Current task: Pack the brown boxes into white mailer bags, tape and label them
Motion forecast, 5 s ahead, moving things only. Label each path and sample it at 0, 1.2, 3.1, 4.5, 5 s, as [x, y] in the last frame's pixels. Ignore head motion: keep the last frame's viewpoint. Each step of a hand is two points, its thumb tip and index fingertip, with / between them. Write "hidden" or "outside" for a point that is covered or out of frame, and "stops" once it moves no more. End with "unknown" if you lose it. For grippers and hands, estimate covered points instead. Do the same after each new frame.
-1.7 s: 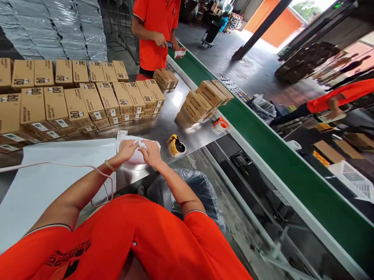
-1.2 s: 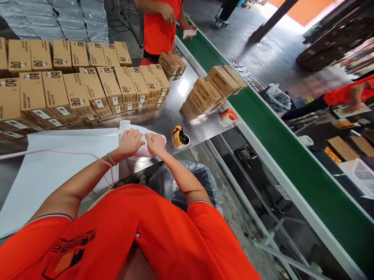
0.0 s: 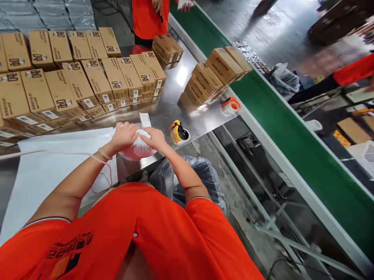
white mailer bag parcel: [138, 145] [146, 146] hidden [134, 147] [135, 154]
yellow tape dispenser: [179, 132] [179, 132] [154, 140] [145, 143] [145, 146]
white shipping label: [145, 120] [117, 118] stops
left hand: [137, 133]/[138, 132] [146, 146]/[145, 137] unknown
right hand: [139, 136]/[140, 132] [124, 119]/[123, 118] [160, 150]/[163, 148] [151, 149]/[158, 149] [151, 148]/[157, 150]

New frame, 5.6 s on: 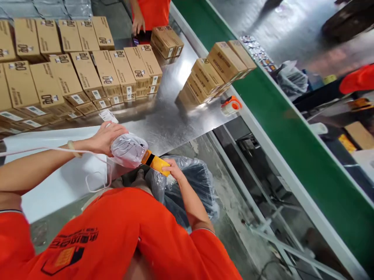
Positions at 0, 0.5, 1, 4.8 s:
white mailer bag parcel: [127, 149] [122, 148] [126, 152] [113, 159]
yellow tape dispenser: [155, 163] [128, 152] [138, 169] [158, 184]
left hand: [116, 153]/[127, 135] [107, 139]/[113, 121] [115, 147]/[130, 130] [92, 165]/[96, 158]
right hand: [160, 169]/[163, 168] [129, 152]/[132, 158] [136, 171]/[142, 176] [155, 184]/[158, 191]

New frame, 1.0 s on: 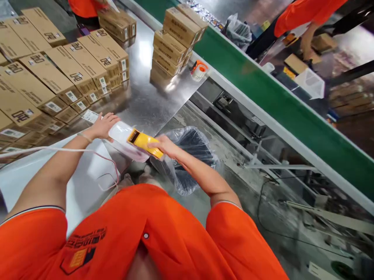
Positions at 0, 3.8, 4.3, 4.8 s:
white mailer bag parcel: [126, 142] [117, 152] hidden hidden
yellow tape dispenser: [145, 145] [165, 156] [143, 124] [161, 135]
left hand: [113, 140]/[120, 120] [100, 164]/[100, 158] unknown
right hand: [145, 146]/[151, 149] [163, 157]/[168, 161] [143, 131]/[145, 133] [164, 141]/[164, 139]

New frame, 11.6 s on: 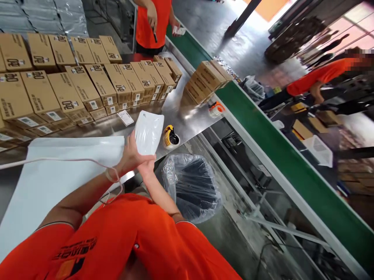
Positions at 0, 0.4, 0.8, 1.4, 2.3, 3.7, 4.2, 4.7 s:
white mailer bag parcel: [148, 135] [145, 134] [146, 138] [151, 149] [150, 144] [161, 125] [163, 133] [140, 135]
yellow tape dispenser: [171, 137] [171, 137] [173, 136] [187, 147] [167, 167] [165, 152] [174, 143] [180, 136]
left hand: [150, 155]/[135, 129] [143, 143]/[141, 130] [145, 151]/[145, 139] [158, 178]/[167, 174] [154, 169]/[153, 169] [158, 132]/[158, 113] [162, 139]/[163, 121] [129, 138]/[124, 132]
right hand: [152, 145]/[138, 146] [161, 147]/[161, 151] [167, 142]/[168, 142] [196, 145]/[194, 150] [169, 169]/[168, 173] [165, 157]/[167, 162] unknown

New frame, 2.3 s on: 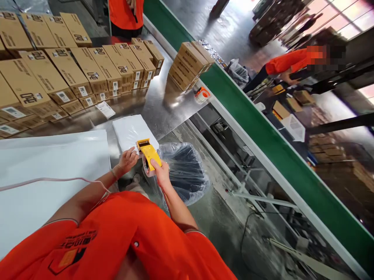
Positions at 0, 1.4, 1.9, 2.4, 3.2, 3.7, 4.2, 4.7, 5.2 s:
white mailer bag parcel: [133, 135] [144, 112] [145, 121] [122, 125] [118, 133] [122, 131] stops
yellow tape dispenser: [149, 156] [149, 141] [159, 131] [166, 124] [162, 124] stops
white shipping label: [106, 110] [106, 110] [106, 110] [106, 110] [106, 110] [106, 110] [102, 104] [105, 122] [105, 132]
left hand: [139, 159]/[139, 160] [139, 121]/[137, 100] [144, 127]/[143, 109] [109, 130]/[104, 125] unknown
right hand: [150, 157]/[151, 162] [149, 146]/[152, 151] unknown

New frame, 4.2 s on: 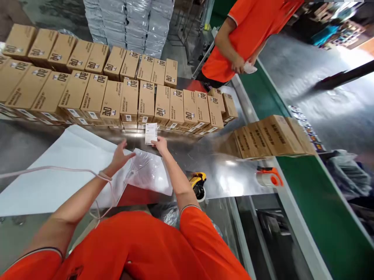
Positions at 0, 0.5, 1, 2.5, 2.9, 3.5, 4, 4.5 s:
white shipping label: [151, 134] [140, 163] [133, 178] [140, 207] [148, 180] [136, 203] [131, 198] [141, 174]
left hand: [137, 154]/[129, 142] [152, 153]/[149, 149] [148, 171]/[146, 167] [140, 202]/[137, 202] [158, 170]/[154, 167] [142, 192]/[139, 181] [137, 185]/[134, 177] [150, 162]/[153, 158]
right hand: [148, 143]/[150, 143] [147, 167]/[150, 166] [154, 166]/[153, 167] [138, 198]/[143, 203] unknown

